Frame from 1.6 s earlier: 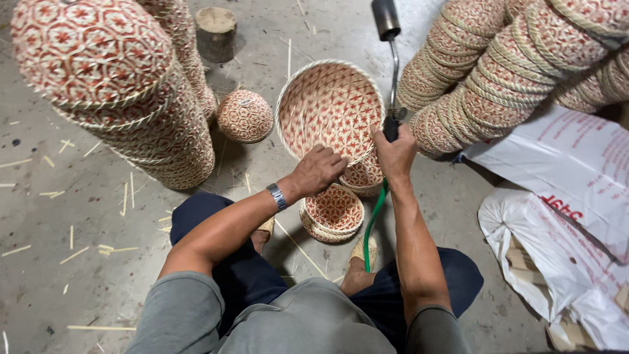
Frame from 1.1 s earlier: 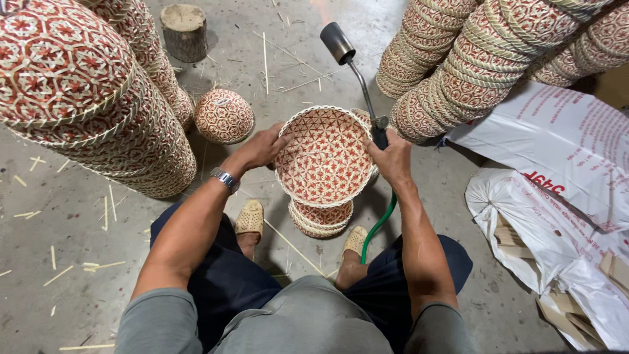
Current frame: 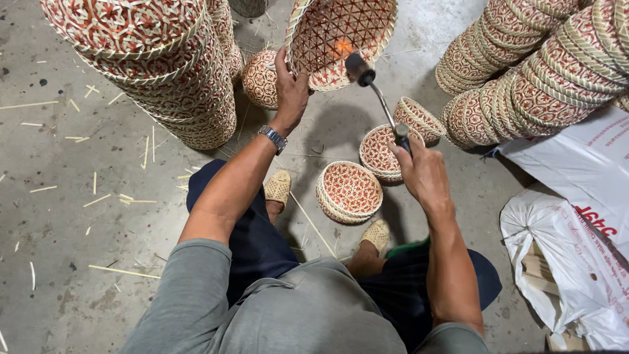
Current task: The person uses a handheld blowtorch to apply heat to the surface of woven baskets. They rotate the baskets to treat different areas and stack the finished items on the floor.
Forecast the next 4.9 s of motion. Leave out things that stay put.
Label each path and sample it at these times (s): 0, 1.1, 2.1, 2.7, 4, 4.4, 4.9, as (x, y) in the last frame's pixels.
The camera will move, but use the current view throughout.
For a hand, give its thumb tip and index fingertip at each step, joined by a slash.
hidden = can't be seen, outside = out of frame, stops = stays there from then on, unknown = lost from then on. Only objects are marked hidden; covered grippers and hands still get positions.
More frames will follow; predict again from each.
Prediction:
gas blowtorch with green hose: (384, 105) (409, 95) (391, 88) (398, 89) (389, 90) (360, 115) (450, 84)
red-patterned woven dome basket: (341, 34) (329, 30) (359, 51) (352, 45) (347, 79) (348, 71) (358, 110)
left hand: (304, 71)/(285, 44) (305, 72)/(283, 52) (322, 77)/(320, 64) (318, 70)/(317, 58) (310, 67)/(306, 72) (304, 70)/(305, 56) (319, 88)/(319, 95)
right hand: (394, 148)/(400, 147) (418, 140)/(419, 142) (393, 123)/(400, 128) (398, 130)/(405, 138) (401, 135)/(403, 145) (378, 146)/(384, 148) (419, 129)/(429, 144)

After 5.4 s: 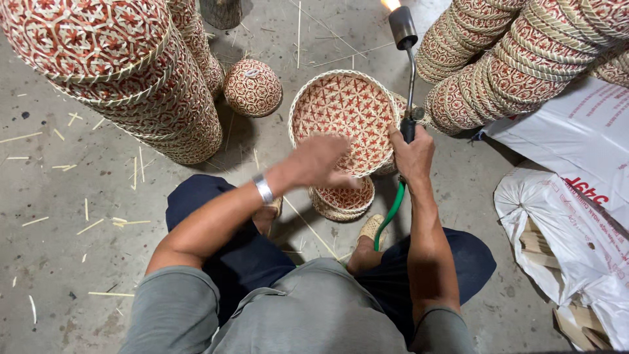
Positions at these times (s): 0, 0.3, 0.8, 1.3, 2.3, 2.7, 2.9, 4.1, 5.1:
gas blowtorch with green hose: (412, 83) (415, 93) (354, 115) (423, 115) (366, 133) (438, 91) (451, 88) (451, 96) (445, 99)
red-patterned woven dome basket: (344, 123) (342, 102) (336, 106) (305, 85) (288, 81) (302, 101) (281, 75) (243, 75) (254, 85)
left hand: (346, 181)/(341, 144) (328, 155)/(322, 151) (322, 155)/(318, 152) (304, 122)/(306, 123) (251, 80)/(265, 77) (271, 96)/(279, 97) (252, 84)/(260, 81) (258, 72)/(227, 58) (317, 194)/(314, 191)
right hand: (391, 127)/(403, 141) (412, 140)/(416, 146) (377, 155)/(387, 149) (431, 156)/(442, 166) (400, 168)/(407, 179) (440, 132)/(441, 146) (450, 131)/(450, 144) (456, 136)/(459, 147) (448, 139)/(449, 152)

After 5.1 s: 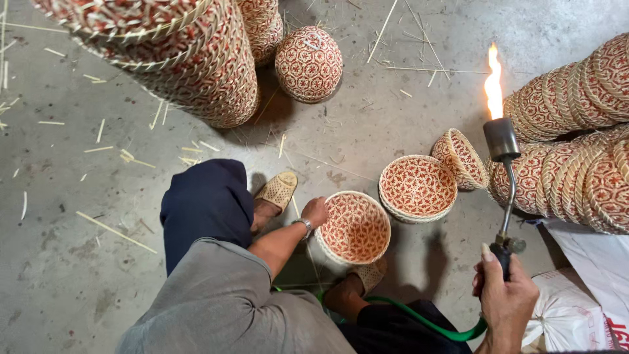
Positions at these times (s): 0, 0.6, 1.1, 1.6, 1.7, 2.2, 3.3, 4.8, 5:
gas blowtorch with green hose: (510, 202) (500, 212) (486, 216) (519, 224) (526, 226) (540, 236) (501, 184) (511, 189) (487, 176)
red-patterned woven dome basket: (352, 227) (343, 228) (335, 230) (354, 174) (361, 160) (396, 80) (415, 66) (411, 78) (412, 88)
left hand: (328, 207)/(327, 201) (313, 216)/(309, 209) (306, 219)/(299, 209) (318, 183)/(319, 177) (324, 170)/(324, 165) (356, 103)/(354, 88) (369, 86)/(371, 63) (357, 72)/(356, 46) (364, 82)/(365, 57)
right hand: (488, 249)/(482, 262) (479, 259)/(475, 267) (470, 257)/(467, 263) (493, 263)/(485, 273) (494, 264)/(487, 274) (503, 274)/(493, 282) (486, 235)/(480, 242) (494, 244)/(485, 259) (474, 229)/(470, 236)

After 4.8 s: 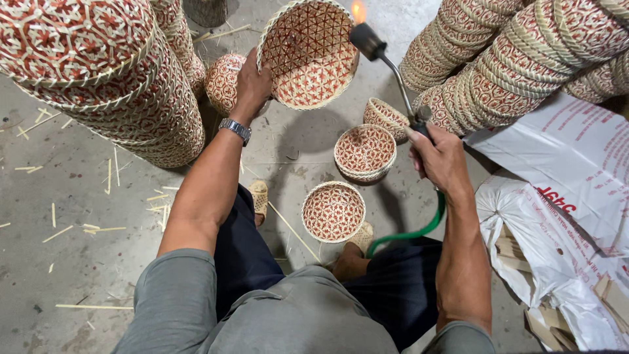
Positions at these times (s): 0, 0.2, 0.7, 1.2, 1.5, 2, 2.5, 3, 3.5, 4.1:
gas blowtorch with green hose: (401, 87) (384, 87) (357, 90) (364, 104) (371, 64) (431, 61) (423, 85) (355, 121) (390, 118) (374, 100)
red-patterned woven dome basket: (309, 54) (312, 59) (319, 57) (298, 38) (319, 48) (351, 78) (341, 115) (300, 105) (301, 99) (301, 76)
left hand: (267, 65)/(257, 47) (275, 69)/(268, 51) (280, 73)/(281, 59) (271, 68)/(254, 53) (291, 86)/(288, 77) (321, 116)/(314, 103) (300, 101)/(302, 99) (272, 90)/(265, 79) (260, 80)/(258, 83) (262, 81)/(264, 81)
right hand: (410, 130)/(412, 147) (394, 128)/(397, 138) (366, 125)/(376, 132) (375, 135)/(385, 143) (380, 113)/(384, 115) (391, 113)/(397, 122) (409, 131)/(409, 142) (381, 159)/(386, 149) (408, 157)/(414, 168) (384, 142)/(391, 147)

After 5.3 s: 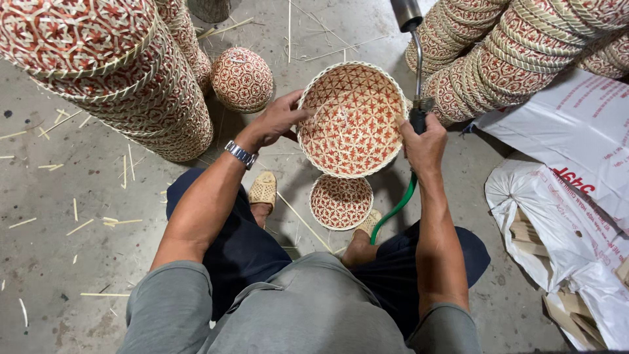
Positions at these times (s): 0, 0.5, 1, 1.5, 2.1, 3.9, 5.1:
gas blowtorch with green hose: (419, 69) (360, 101) (354, 103) (360, 122) (369, 113) (400, 119) (457, 140)
red-patterned woven dome basket: (351, 120) (333, 82) (319, 59) (304, 46) (303, 43) (319, 102) (290, 111)
left hand: (311, 109)/(313, 92) (291, 92)/(293, 81) (282, 83)/(265, 64) (273, 79)/(252, 58) (274, 79)/(250, 60) (290, 81)/(290, 85) (320, 101)/(315, 88)
right hand: (403, 117)/(413, 129) (372, 144)/(372, 142) (366, 141)/(376, 144) (381, 155)/(388, 158) (383, 151)/(392, 156) (417, 148)/(421, 168) (463, 140)/(460, 148)

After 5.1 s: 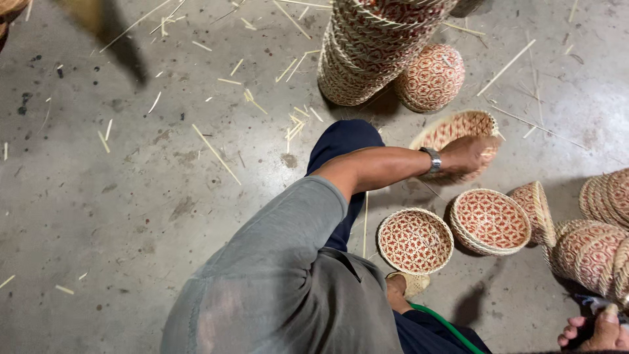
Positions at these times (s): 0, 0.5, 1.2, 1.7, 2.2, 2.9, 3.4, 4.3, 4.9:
gas blowtorch with green hose: (602, 307) (566, 238) (561, 242) (561, 237) (541, 236) (559, 240) (568, 224) (549, 225) (584, 234)
red-patterned woven dome basket: (455, 146) (485, 153) (491, 130) (489, 122) (491, 113) (488, 124) (493, 137) (480, 112) (492, 136)
left hand: (490, 160)/(497, 146) (493, 130)/(491, 135) (475, 83)/(475, 96) (453, 82)/(466, 93) (455, 71)/(465, 74) (478, 80)/(471, 95) (491, 111)/(478, 121) (453, 86)/(460, 88) (487, 88)/(489, 97)
right hand: (612, 313)/(596, 316) (560, 293)/(545, 303) (559, 295)/(541, 306) (544, 288)/(526, 296) (531, 284)/(513, 297) (553, 288)/(535, 303) (560, 261)/(544, 280) (538, 268)/(521, 283) (589, 284)/(568, 304)

